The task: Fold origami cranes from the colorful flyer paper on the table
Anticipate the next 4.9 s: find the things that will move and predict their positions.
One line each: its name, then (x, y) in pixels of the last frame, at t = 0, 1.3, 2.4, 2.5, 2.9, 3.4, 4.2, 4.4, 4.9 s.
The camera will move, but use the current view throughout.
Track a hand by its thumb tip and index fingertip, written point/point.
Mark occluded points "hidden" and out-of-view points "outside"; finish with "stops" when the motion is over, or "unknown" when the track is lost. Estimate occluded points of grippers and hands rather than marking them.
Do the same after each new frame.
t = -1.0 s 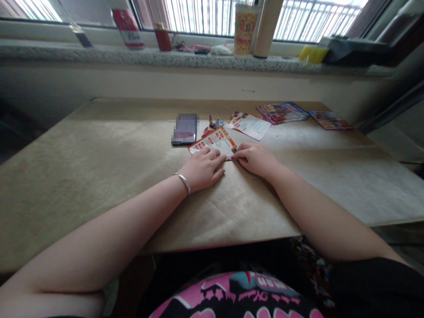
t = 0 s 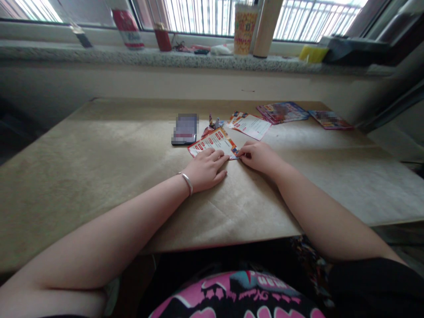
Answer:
partly folded colorful flyer: (219, 143) (218, 143) (218, 143) (218, 143) (218, 144) (218, 143) (230, 146) stops
right hand: (241, 157)/(236, 158) (245, 158)/(239, 160) (242, 160)/(236, 162) (242, 161)/(237, 162) (240, 160)/(235, 162) (239, 161)/(234, 162) (240, 164)/(236, 165) stops

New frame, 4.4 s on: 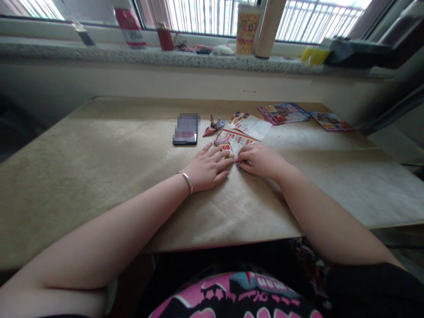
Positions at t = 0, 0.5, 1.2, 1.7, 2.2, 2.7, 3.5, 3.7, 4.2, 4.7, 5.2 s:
partly folded colorful flyer: (233, 144) (234, 144) (228, 145) (228, 145) (226, 145) (227, 146) (224, 148) stops
left hand: (228, 173)/(236, 160) (229, 174)/(235, 160) (230, 174)/(237, 162) (229, 172)/(236, 162) (231, 172)/(237, 162) (226, 167)/(230, 163) (213, 166)/(217, 162) (210, 165)/(213, 163) (205, 160)/(204, 164) (213, 164)/(209, 163) (213, 159)/(212, 161)

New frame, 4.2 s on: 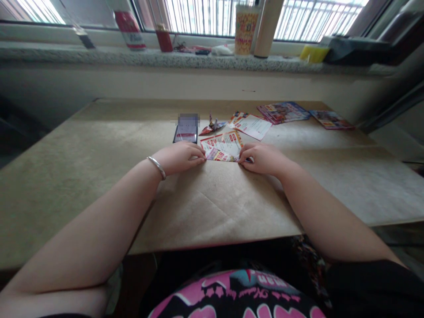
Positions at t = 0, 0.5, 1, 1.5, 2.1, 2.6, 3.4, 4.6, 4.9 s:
left hand: (205, 160)/(204, 163) (213, 163)/(209, 163) (213, 158)/(212, 160) (219, 160)/(218, 160) (212, 158)/(212, 158) (218, 158)/(216, 155) (219, 157)/(213, 162) (210, 149)/(208, 154) (212, 151)/(209, 156)
right hand: (244, 163)/(240, 165) (238, 162)/(236, 162) (232, 160)/(232, 161) (227, 161)/(227, 163) (235, 160)/(235, 161) (241, 157)/(241, 158) (237, 161)/(236, 162) (251, 159)/(251, 158) (253, 157)/(251, 158)

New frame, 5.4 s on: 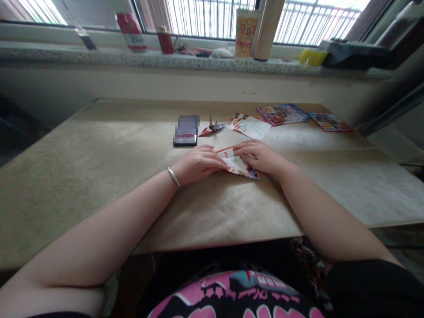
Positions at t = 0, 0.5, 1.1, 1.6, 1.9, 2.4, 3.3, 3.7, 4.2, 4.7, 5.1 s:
partly folded colorful flyer: (234, 162) (233, 165) (232, 154) (229, 151) (230, 151) (231, 151) (240, 157) (238, 158) (234, 162) stops
left hand: (222, 167)/(227, 170) (215, 158)/(220, 162) (219, 164)/(222, 157) (218, 165)/(220, 157) (218, 163)/(221, 157) (219, 165)/(222, 157) (219, 169)/(228, 162) (222, 172)/(230, 161) (224, 173)/(231, 166) stops
right hand: (243, 156)/(233, 157) (242, 161)/(233, 161) (238, 164)/(235, 155) (233, 170)/(229, 160) (233, 175)/(229, 166) (238, 164)/(238, 166) (246, 152)/(248, 155) (242, 152)/(242, 152) (237, 161)/(237, 162) (237, 162)/(239, 163) (238, 160)/(242, 162)

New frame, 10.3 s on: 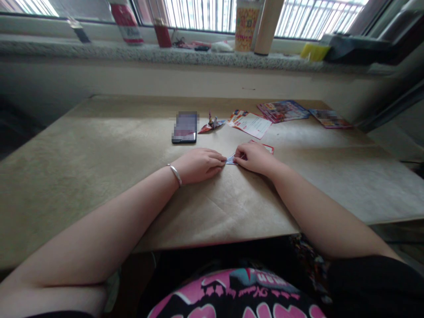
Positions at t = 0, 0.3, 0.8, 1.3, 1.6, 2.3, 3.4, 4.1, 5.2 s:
partly folded colorful flyer: (233, 159) (233, 159) (229, 144) stops
left hand: (220, 169)/(226, 169) (220, 168)/(224, 168) (222, 171)/(225, 170) (222, 172)/(226, 171) (224, 173)/(231, 165) (224, 175)/(228, 173) (223, 179)/(226, 174) stops
right hand: (235, 160)/(237, 160) (233, 162)/(233, 160) (232, 156)/(229, 157) (236, 154)/(231, 156) (236, 155)/(231, 156) (234, 156)/(232, 155) (230, 161)/(233, 153) (235, 164)/(231, 166) (244, 146)/(241, 147)

